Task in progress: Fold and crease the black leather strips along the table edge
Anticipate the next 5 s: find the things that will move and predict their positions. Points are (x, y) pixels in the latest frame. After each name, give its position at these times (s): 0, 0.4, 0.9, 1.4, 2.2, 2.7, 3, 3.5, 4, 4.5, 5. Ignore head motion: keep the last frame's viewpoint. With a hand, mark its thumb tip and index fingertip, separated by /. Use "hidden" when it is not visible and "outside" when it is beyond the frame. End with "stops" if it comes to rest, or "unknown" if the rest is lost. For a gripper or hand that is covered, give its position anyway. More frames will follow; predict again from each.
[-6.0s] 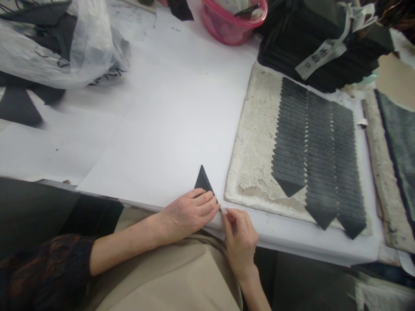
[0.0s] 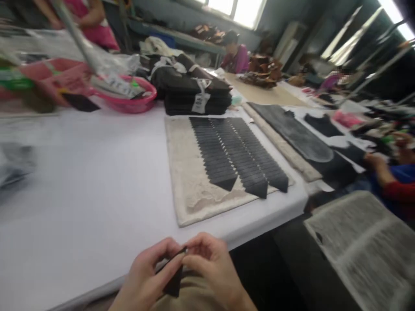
black triangular leather piece: (174, 276) (170, 281) (171, 277) (175, 275) (180, 259) (180, 257) (175, 258) (160, 259) (157, 259) (162, 259) (166, 257)
right hand: (180, 263)/(184, 253) (182, 254)/(185, 254) (188, 243)/(189, 253) (187, 240)/(193, 253) (202, 225)/(207, 243) (210, 219)/(200, 236) (191, 233)/(196, 240) (177, 237)/(185, 243) (173, 240)/(173, 244) (178, 234)/(181, 244) (180, 234)/(185, 242)

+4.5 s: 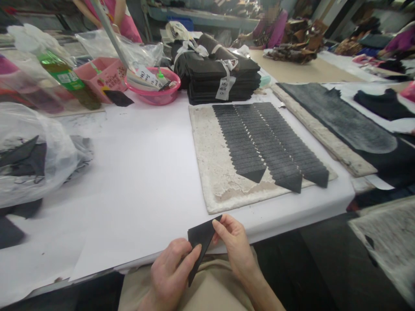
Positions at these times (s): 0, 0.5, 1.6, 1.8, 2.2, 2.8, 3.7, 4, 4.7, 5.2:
black triangular leather piece: (200, 239) (203, 239) (194, 228) (195, 228) (190, 224) (205, 231) (199, 249) (200, 250) (202, 252) (204, 252)
left hand: (192, 253)/(199, 249) (189, 251)/(199, 245) (173, 234)/(163, 223) (184, 237)/(188, 229) (198, 230)/(205, 224) (200, 235)/(208, 228) (201, 234)/(207, 232) (200, 235)/(206, 233) (201, 232)/(202, 234) (203, 232)/(204, 233)
right hand: (213, 220)/(216, 229) (215, 220)/(219, 228) (209, 223)/(212, 226) (208, 225)/(210, 228) (206, 230)/(207, 233) (208, 234)/(208, 237) (208, 235)/(209, 239) (208, 237)/(208, 241) (207, 236)/(208, 242) (208, 235)/(209, 236)

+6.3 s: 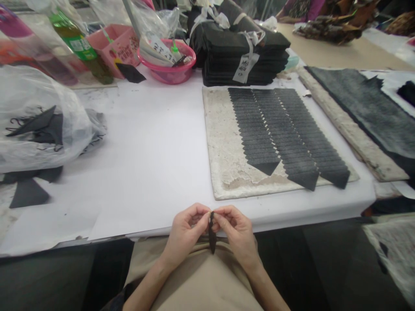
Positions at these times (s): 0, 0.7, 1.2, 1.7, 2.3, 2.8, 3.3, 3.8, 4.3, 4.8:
black triangular leather piece: (212, 235) (212, 235) (213, 234) (213, 236) (212, 229) (210, 230) (208, 234) (201, 234) (188, 223) (190, 219)
left hand: (211, 214)/(213, 218) (211, 215)/(212, 220) (212, 217)/(215, 221) (213, 217)/(213, 222) (212, 216)/(213, 221) (209, 214)/(210, 219) (206, 213)/(203, 212) (200, 205)/(196, 212) (184, 193)/(181, 200) (182, 195)/(188, 195)
right hand: (216, 215)/(216, 215) (215, 216)/(215, 216) (217, 214)/(217, 215) (216, 215)/(218, 216) (217, 214)/(218, 215) (214, 211)/(215, 214) (210, 214)/(211, 223) (204, 215)/(208, 226) (196, 220)/(198, 232) (199, 218)/(201, 229)

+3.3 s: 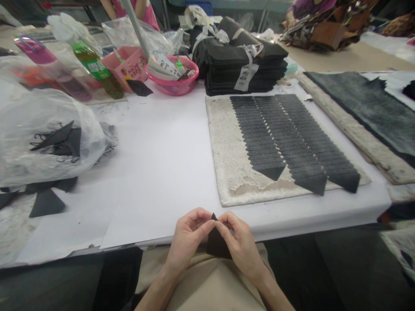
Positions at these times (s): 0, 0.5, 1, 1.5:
black triangular leather piece: (217, 242) (210, 242) (197, 230) (198, 227)
left hand: (214, 220)/(211, 219) (208, 212)/(204, 220) (192, 201)/(189, 207) (190, 202)/(195, 202)
right hand: (218, 221)/(219, 231) (212, 223)/(217, 234) (204, 227)/(206, 240) (207, 225)/(209, 237)

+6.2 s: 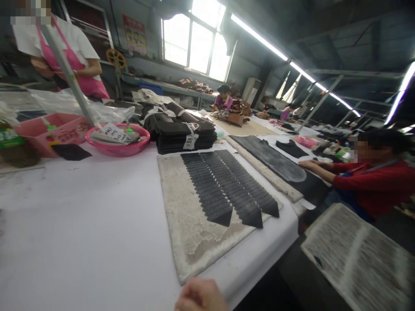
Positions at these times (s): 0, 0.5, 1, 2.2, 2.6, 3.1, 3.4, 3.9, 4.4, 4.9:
black triangular leather piece: (222, 219) (218, 216) (219, 216) outside outside outside stops
right hand: (188, 279)/(186, 287) (219, 221)/(216, 214) (225, 213)/(225, 214) outside outside outside stops

